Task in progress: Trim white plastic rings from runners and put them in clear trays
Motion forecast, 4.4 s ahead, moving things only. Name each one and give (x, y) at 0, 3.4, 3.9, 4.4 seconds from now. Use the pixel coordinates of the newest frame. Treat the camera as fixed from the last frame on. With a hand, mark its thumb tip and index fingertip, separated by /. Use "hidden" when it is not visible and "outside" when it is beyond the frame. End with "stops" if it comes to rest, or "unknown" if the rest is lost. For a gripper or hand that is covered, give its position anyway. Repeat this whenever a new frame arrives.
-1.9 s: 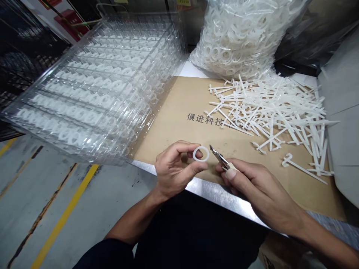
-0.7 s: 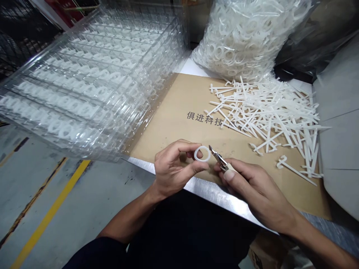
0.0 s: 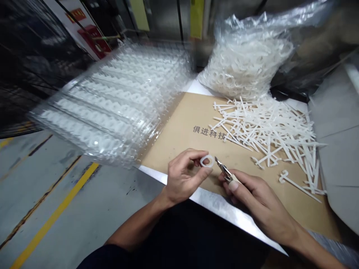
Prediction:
cutting pliers with pale handles: (226, 173) (235, 170) (247, 170) (250, 172)
right hand: (226, 179)/(222, 188) (237, 167)/(235, 148) (223, 158)/(226, 147) (224, 158)/(231, 147)

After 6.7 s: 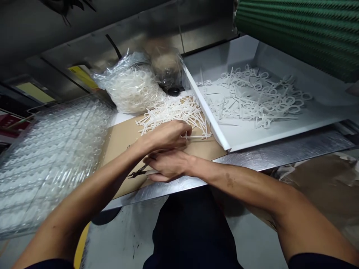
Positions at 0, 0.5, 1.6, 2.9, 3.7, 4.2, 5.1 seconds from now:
cutting pliers with pale handles: (140, 173) (140, 173) (140, 173) (139, 163) (160, 165) (142, 163) (112, 170)
white plastic ring: hidden hidden hidden (135, 159) (137, 158) (135, 161) (123, 163)
white plastic runner: hidden hidden (233, 72) (144, 156) (145, 152) (144, 156) (125, 152)
white plastic ring: hidden hidden hidden (153, 154) (153, 147) (152, 150) (134, 145)
left hand: (184, 138)/(187, 137) (178, 100)/(184, 86) (223, 60)/(222, 68) (134, 163)/(136, 152) (137, 161)/(137, 157) (137, 164)/(138, 159) (126, 165)/(121, 160)
right hand: (148, 176)/(147, 163) (146, 178)/(148, 164) (148, 170)/(152, 158) (160, 153)/(156, 144) (172, 152)/(170, 140) (161, 149)/(153, 136) (138, 172)/(141, 172)

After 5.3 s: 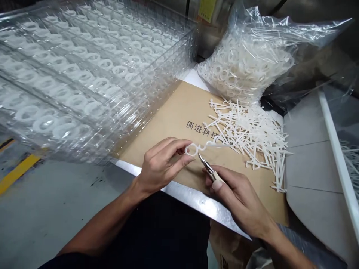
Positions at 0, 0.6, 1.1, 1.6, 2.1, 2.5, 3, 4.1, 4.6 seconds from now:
white plastic runner: (212, 145) (212, 150) (215, 151) (215, 153) (216, 153) (212, 156) (230, 149) stops
white plastic ring: (219, 139) (221, 145) (221, 146) (223, 148) (222, 147) (239, 157) (236, 159) stops
left hand: (193, 157)/(193, 145) (193, 158)/(193, 146) (193, 159)/(197, 147) (195, 159)/(197, 149) (195, 160)/(197, 150) (196, 161)/(198, 151) (196, 162)/(192, 149) (196, 165)/(192, 150) (197, 167)/(192, 151)
right hand: (212, 179)/(205, 183) (211, 177)/(207, 185) (212, 175)/(208, 186) (211, 174)/(208, 186) (211, 174)/(208, 187) (211, 172)/(206, 185) (211, 170)/(210, 187) (210, 172)/(204, 182) (209, 172)/(204, 181)

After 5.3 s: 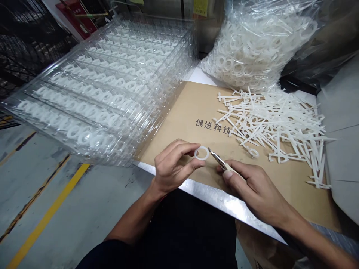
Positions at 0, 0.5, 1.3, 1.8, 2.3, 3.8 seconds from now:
cutting pliers with pale handles: (221, 163) (221, 160) (224, 159) (222, 160) (220, 160) (195, 189)
white plastic ring: (201, 153) (201, 150) outside hidden hidden hidden
white plastic ring: (254, 153) (254, 153) (254, 153) (254, 153) (254, 153) (208, 141)
left hand: (208, 163)/(203, 147) (204, 155)/(201, 144) outside (132, 24)/(129, 21) (144, 7)/(147, 8) (209, 148)/(206, 144)
right hand: (224, 168)/(221, 179) (225, 166)/(229, 185) (228, 161)/(230, 182) unknown

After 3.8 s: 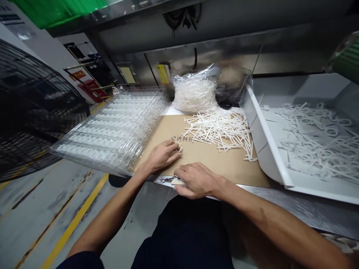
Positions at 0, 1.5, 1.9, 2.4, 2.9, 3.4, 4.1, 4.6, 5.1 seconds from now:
cutting pliers with pale handles: (171, 180) (181, 159) (182, 159) (183, 159) (184, 159) (183, 159) (185, 160) (187, 153) (185, 155)
white plastic runner: hidden (178, 146) (181, 146) (184, 147) (185, 148) (186, 147) (187, 148) (205, 147) (205, 147)
white plastic ring: (179, 148) (167, 151) stops
left hand: (180, 153)/(179, 151) (170, 154)/(167, 147) (171, 154)/(168, 148) (171, 155)/(168, 148) (172, 155)/(170, 149) (172, 155)/(170, 149) (172, 155)/(170, 150) (174, 156)/(170, 149) (173, 158)/(168, 149)
right hand: (176, 187)/(180, 180) (181, 161)/(185, 171) (182, 162)/(184, 171) (183, 162)/(184, 171) (183, 161)/(186, 171) (183, 161)/(188, 171) (184, 161)/(184, 171) (186, 155)/(189, 168) (185, 156)/(191, 169)

